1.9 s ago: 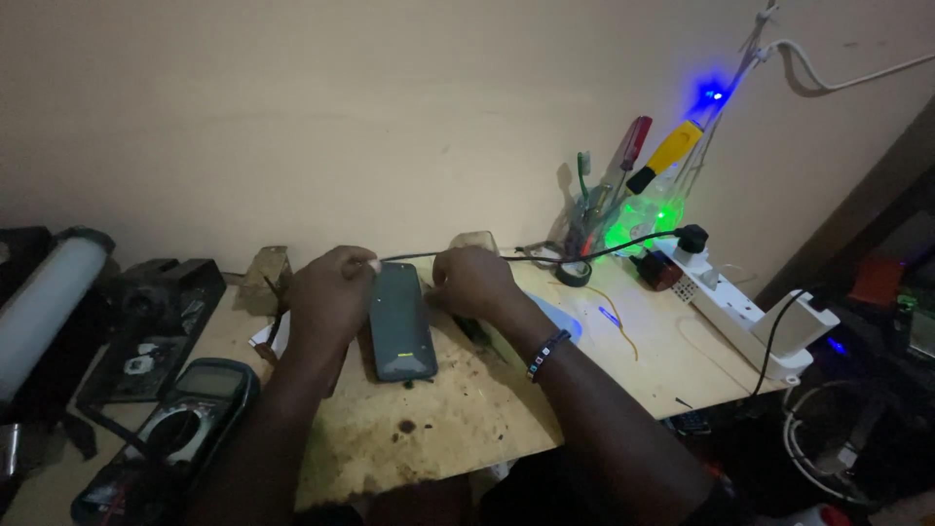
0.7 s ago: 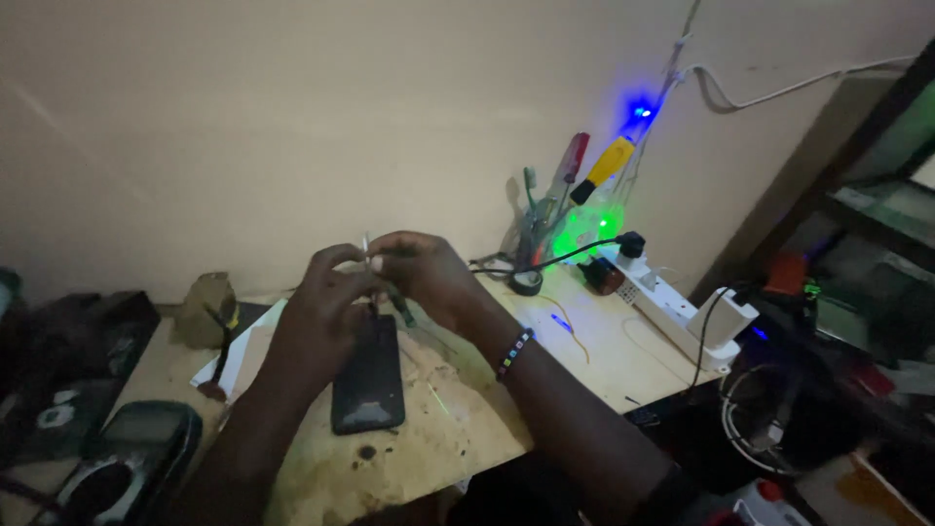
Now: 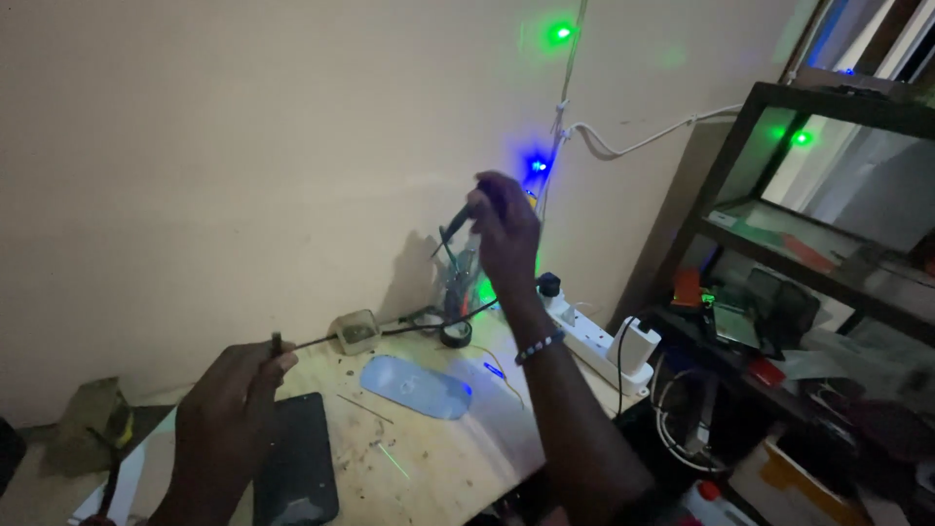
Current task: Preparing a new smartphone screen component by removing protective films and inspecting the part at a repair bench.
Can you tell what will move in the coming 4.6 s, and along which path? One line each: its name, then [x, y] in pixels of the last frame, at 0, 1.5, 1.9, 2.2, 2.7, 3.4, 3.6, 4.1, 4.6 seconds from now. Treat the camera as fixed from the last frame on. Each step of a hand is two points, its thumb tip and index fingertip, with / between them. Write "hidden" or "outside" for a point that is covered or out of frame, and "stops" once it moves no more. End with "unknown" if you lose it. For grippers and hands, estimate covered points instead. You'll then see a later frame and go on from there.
dark tweezers and thin tools: [456, 224] [484, 214] hidden hidden hidden hidden hidden hidden hidden
thin metal rod: [365, 408] [365, 408] [365, 408] [365, 408] [347, 388] [320, 360] [312, 352] [411, 314] hidden
left hand: [283, 361]/[289, 353] [302, 371]/[311, 360] [302, 368]/[308, 361] [292, 365]/[295, 355] [292, 367]/[296, 353] [307, 371]/[314, 367] [292, 356]/[299, 350] [290, 357]/[304, 354] [292, 358]/[306, 356]
right hand: [475, 194]/[477, 180] [483, 202]/[483, 205] [465, 231]/[470, 228] [362, 397]/[363, 389] [357, 405]/[358, 394] [333, 372]/[320, 377] [338, 356]/[312, 359] [416, 284]/[418, 290] [447, 304]/[453, 293]

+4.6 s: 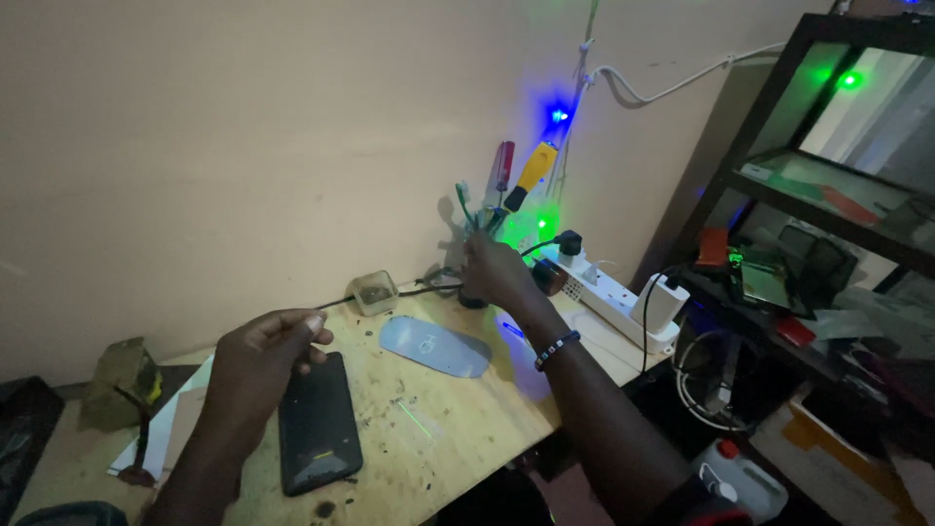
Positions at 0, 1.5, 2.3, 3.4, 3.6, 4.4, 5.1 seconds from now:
phone screen panel with flex cable: [167, 424] [167, 424] [167, 424] [167, 424] [167, 424] [183, 444] [223, 311]
reflective silver film: [186, 427] [186, 427] [186, 427] [186, 427] [186, 427] [205, 429] [242, 307]
left hand: [313, 320]/[326, 319] [314, 323]/[326, 320] [280, 304]/[285, 316] [234, 291]/[180, 266] [170, 301]/[167, 283] [63, 312]/[115, 300] [227, 309]/[221, 312]
right hand: [467, 268]/[473, 256] [480, 260]/[462, 259] [457, 268]/[448, 259] [302, 292]/[303, 287] [329, 300]/[302, 294] [228, 365]/[238, 351] [266, 302]/[278, 282]

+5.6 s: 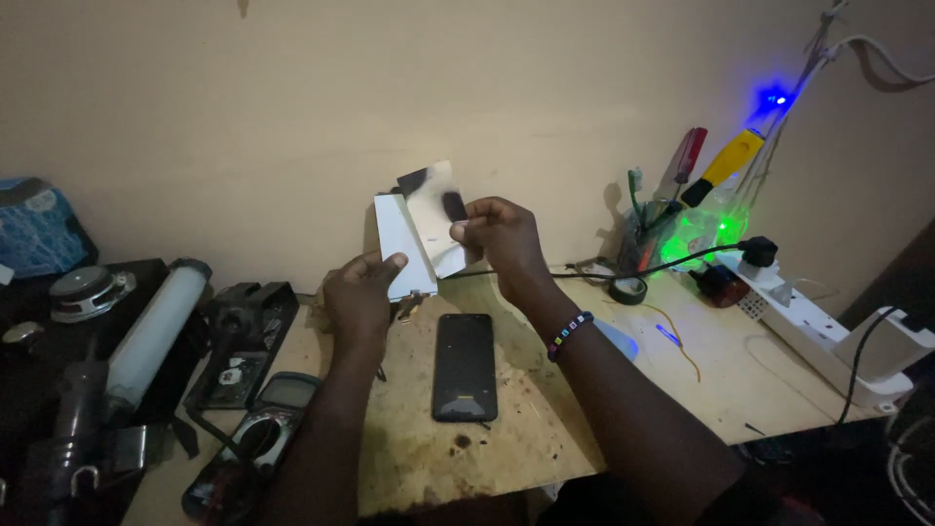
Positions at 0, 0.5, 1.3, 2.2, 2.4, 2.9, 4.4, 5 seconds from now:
black smartphone: [465, 367] [465, 367] [465, 367] [465, 367] [465, 367] [465, 367] [476, 361] [485, 358]
phone screen panel with flex cable: [405, 248] [415, 256] [423, 244] [429, 277] [435, 278] [443, 275] stops
reflective silver film: [437, 219] [428, 234] [421, 229] [424, 277] [431, 280] [439, 276] stops
left hand: [404, 252]/[397, 255] [415, 257]/[411, 251] [412, 258]/[406, 253] [347, 247]/[351, 240] [343, 253]/[337, 257] [391, 271]/[410, 228] [446, 302]/[447, 296] [444, 302]/[449, 296]
right hand: [454, 229]/[460, 218] [447, 238]/[449, 222] [446, 226]/[447, 218] [461, 253]/[468, 227] [465, 237]/[473, 226] [484, 216]/[467, 214] [460, 303]/[466, 300] [451, 377]/[469, 318]

